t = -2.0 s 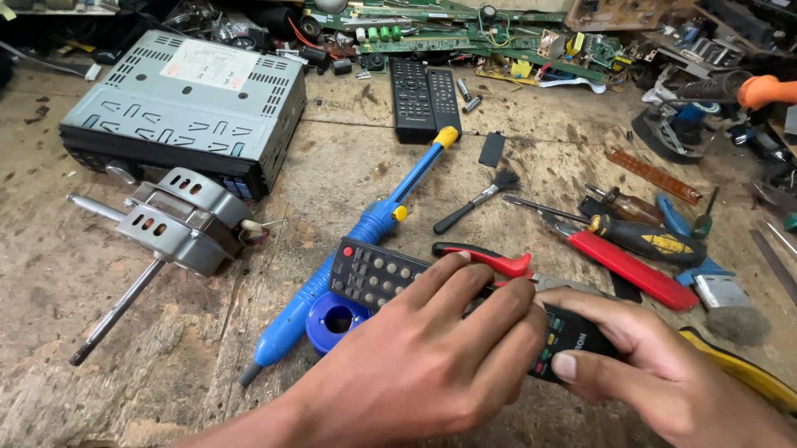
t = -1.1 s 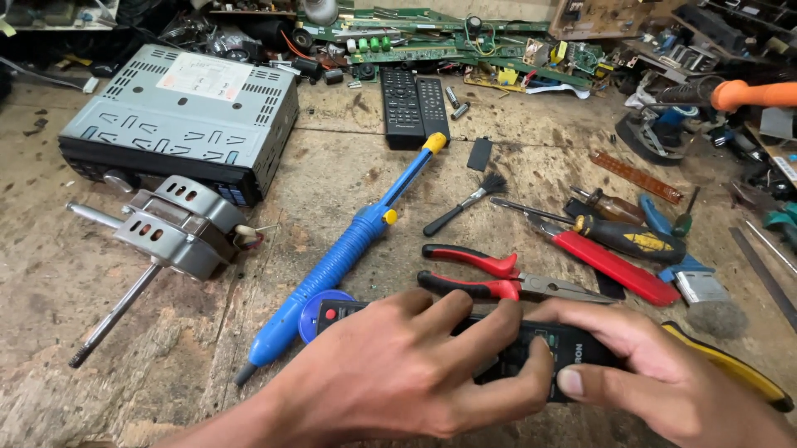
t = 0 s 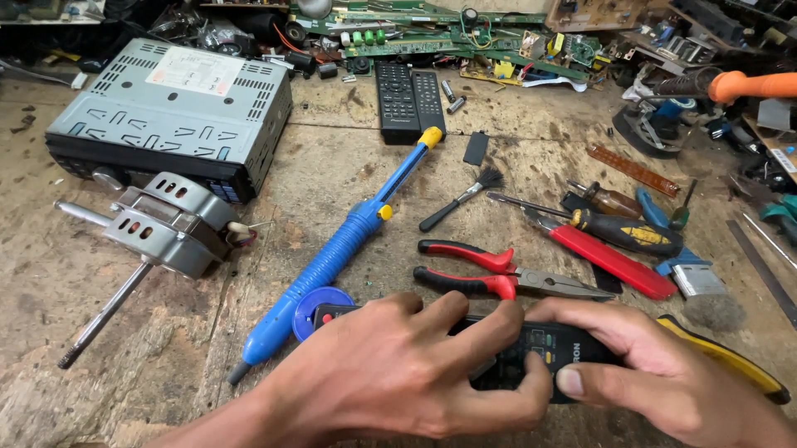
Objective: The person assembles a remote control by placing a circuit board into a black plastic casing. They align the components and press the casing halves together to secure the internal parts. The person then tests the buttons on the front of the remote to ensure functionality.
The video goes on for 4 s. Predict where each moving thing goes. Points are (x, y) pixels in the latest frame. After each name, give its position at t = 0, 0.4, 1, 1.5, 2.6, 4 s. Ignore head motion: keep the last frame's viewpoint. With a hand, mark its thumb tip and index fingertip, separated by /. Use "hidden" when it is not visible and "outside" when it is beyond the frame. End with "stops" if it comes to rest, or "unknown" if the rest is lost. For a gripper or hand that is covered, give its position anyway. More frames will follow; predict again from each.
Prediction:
left hand: (506, 364)/(532, 362) (502, 370)/(538, 361) (515, 375)/(538, 370) (507, 371)/(541, 375) (504, 368)/(548, 383) (483, 364)/(537, 392)

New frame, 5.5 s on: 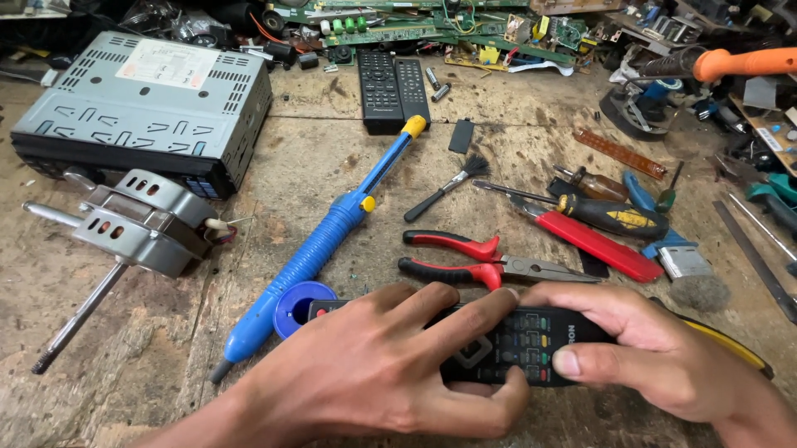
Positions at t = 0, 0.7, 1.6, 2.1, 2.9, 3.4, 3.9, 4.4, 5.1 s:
black remote control (front half with keypad): (471, 343) (470, 342) (468, 341) (469, 341) (469, 341) (470, 341) (470, 340) (468, 336) (478, 374)
left hand: (471, 349)/(508, 379) (470, 345)/(519, 377) (477, 350)/(514, 378) (469, 346)/(513, 379) (475, 353)/(515, 375) (484, 356)/(517, 375) (468, 347)/(513, 379) (461, 330)/(508, 364) (514, 354)/(512, 310)
right hand: (562, 358)/(509, 304) (566, 357)/(515, 301) (561, 356)/(506, 307) (568, 356)/(516, 301) (561, 354)/(506, 309) (564, 354)/(510, 305) (563, 354)/(508, 310) (555, 347)/(504, 310) (547, 251)/(510, 217)

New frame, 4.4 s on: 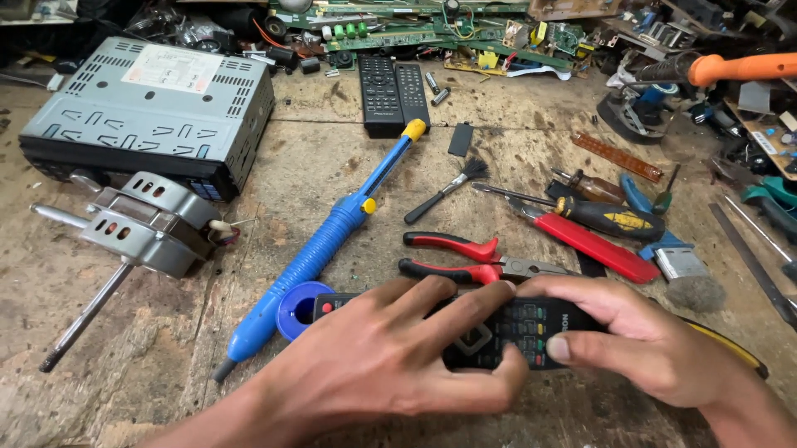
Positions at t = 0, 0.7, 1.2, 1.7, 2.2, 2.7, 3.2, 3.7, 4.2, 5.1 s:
black remote control (front half with keypad): (468, 332) (478, 369) (472, 371) (474, 364) (473, 362) (479, 371) (470, 350) (489, 363) (440, 279) (502, 381)
black remote back casing with battery compartment: hidden hidden hidden hidden hidden hidden hidden hidden (456, 267) (506, 362)
left hand: (461, 325)/(507, 357) (512, 346)/(511, 306) (503, 365)/(494, 318) (508, 362)/(483, 313) (506, 361)/(479, 318) (493, 284)/(488, 313) (478, 264)/(469, 283) (477, 269)/(449, 292) (396, 238)/(410, 238) (439, 407)/(428, 350)
right hand: (553, 343)/(504, 307) (545, 249)/(509, 217) (503, 267)/(475, 258) (498, 262)/(472, 273) (497, 262)/(469, 267) (515, 260)/(479, 265) (507, 254)/(479, 241) (515, 257)/(494, 241) (506, 354)/(467, 279) (536, 399)/(512, 356)

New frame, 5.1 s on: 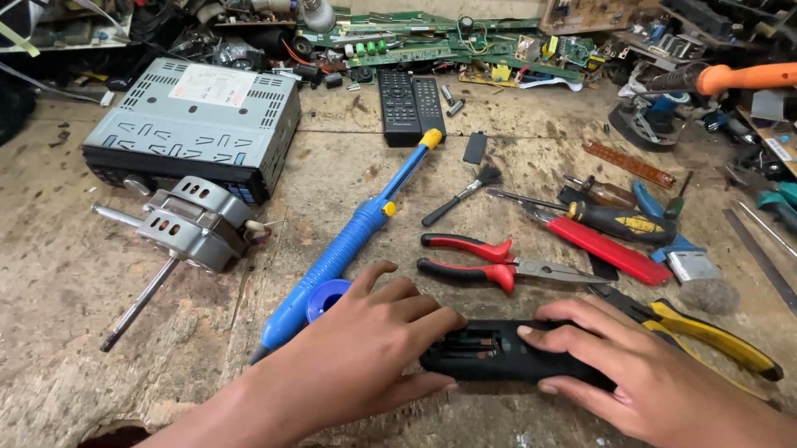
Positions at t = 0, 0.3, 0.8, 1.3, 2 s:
black remote control (front half with keypad): (517, 368) (515, 368) (519, 355) (523, 357) (508, 397)
black remote back casing with battery compartment: (521, 351) (521, 349) (564, 318) (629, 260) (512, 374)
left hand: (457, 389)/(448, 337) (447, 397)/(456, 307) (452, 387)/(449, 287) (449, 398)/(454, 341) outside/(418, 408)
right hand: (550, 388)/(526, 348) (544, 383)/(519, 332) (582, 347)/(563, 280) (640, 300)/(646, 228) (548, 404)/(525, 367)

